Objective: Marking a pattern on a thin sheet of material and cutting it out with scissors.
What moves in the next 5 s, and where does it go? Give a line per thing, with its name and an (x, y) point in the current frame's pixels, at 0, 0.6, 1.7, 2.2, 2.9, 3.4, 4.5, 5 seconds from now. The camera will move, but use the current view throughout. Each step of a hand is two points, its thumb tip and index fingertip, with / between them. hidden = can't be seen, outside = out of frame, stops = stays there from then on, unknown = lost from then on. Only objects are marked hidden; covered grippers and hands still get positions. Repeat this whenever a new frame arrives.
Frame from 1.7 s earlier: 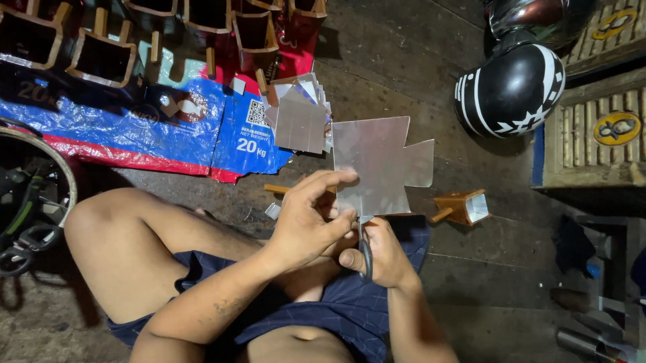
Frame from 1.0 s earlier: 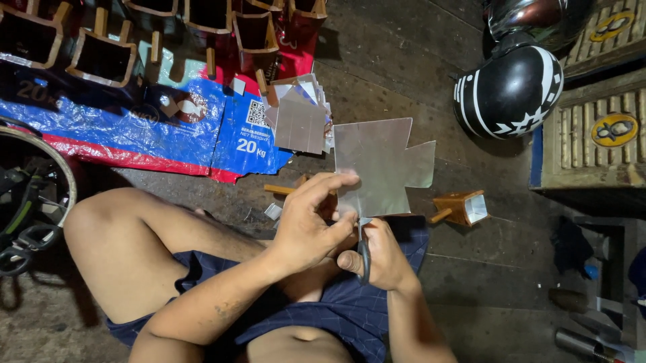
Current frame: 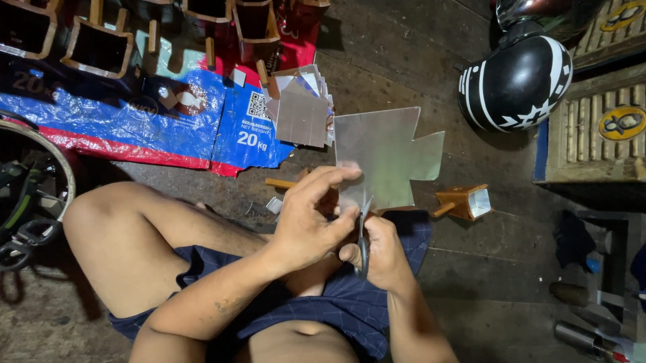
thin silver metal sheet: (381, 159) (378, 156) (346, 147) (349, 145) (353, 148) (356, 147) (357, 143) (377, 169)
dark-handled scissors: (362, 235) (366, 234) (357, 232) (360, 227) (360, 229) (358, 228) (361, 224) (435, 212)
left hand: (352, 209)/(359, 174) (355, 208)/(357, 174) (344, 191)/(345, 172) (355, 189)/(349, 165) (355, 191)/(352, 166) (355, 192)/(353, 167) (354, 195)/(342, 165) (356, 193)/(350, 161)
right hand: (334, 258)/(339, 239) (330, 251)/(347, 252) (324, 242)/(336, 236) (335, 238)/(330, 217) (334, 238)/(335, 224) (332, 244)/(338, 230) (331, 246)/(342, 230) (392, 182)/(446, 187)

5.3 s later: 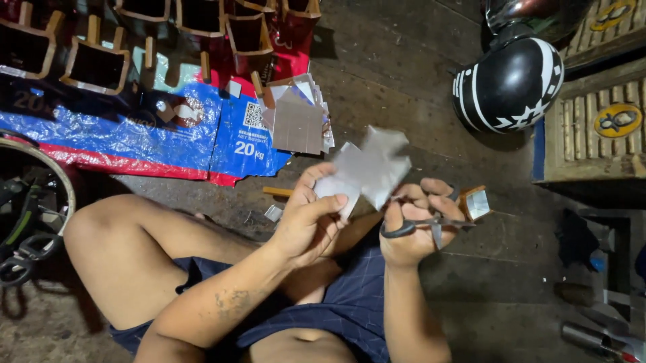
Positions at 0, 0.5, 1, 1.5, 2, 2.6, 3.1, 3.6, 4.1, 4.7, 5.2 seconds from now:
thin silver metal sheet: (363, 173) (344, 150) (357, 153) (359, 150) (363, 157) (364, 158) (365, 158) (365, 154) (367, 154) (366, 155) (335, 143)
dark-handled scissors: (424, 224) (415, 207) (359, 230) (350, 230) (352, 232) (351, 233) (352, 235) (352, 231) (355, 229) (354, 229) (343, 243)
left hand: (345, 197)/(333, 165) (328, 182)/(294, 142) (325, 181)/(297, 149) (329, 192)/(326, 158) (339, 201)/(329, 158) (338, 202)/(334, 158) (338, 205)/(334, 158) (337, 203)/(333, 156) (340, 205)/(330, 157) (341, 206)/(329, 158) (331, 185)/(324, 166)
right hand: (383, 199)/(434, 203) (385, 199)/(413, 189) (338, 248)/(338, 212) (322, 239)/(326, 218) (319, 243)/(314, 222) (321, 240)/(315, 221) (326, 240)/(317, 220) (325, 240)/(329, 228) (323, 249)/(331, 236) (315, 247)/(330, 241) (321, 275)/(323, 248)

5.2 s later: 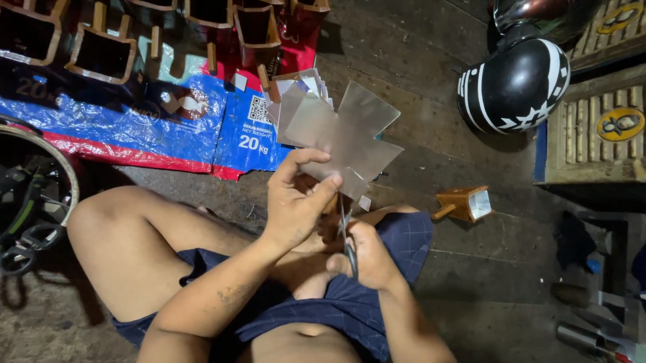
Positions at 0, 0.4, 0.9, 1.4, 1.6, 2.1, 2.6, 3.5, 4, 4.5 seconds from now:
thin silver metal sheet: (343, 139) (333, 148) (336, 147) (337, 149) (338, 149) (340, 150) (339, 150) (289, 119) (281, 107) (270, 108)
dark-handled scissors: (347, 240) (359, 222) (358, 228) (355, 229) (355, 230) (354, 229) (351, 227) (367, 199) stops
left hand: (337, 182)/(331, 163) (344, 190)/(338, 165) (340, 199)/(334, 163) (342, 200)/(336, 163) (341, 201)/(336, 165) (340, 203)/(338, 166) (341, 202)/(340, 164) (293, 153)/(254, 99) (268, 124)/(247, 111) (262, 134)/(234, 108)
right hand: (325, 271)/(327, 245) (333, 236)/(330, 214) (327, 243)/(331, 228) (324, 244)/(325, 228) (327, 243)/(330, 231) (327, 253)/(329, 229) (316, 242)/(322, 227) (381, 200)/(389, 159) (355, 186)/(365, 185) (356, 183)/(360, 187)

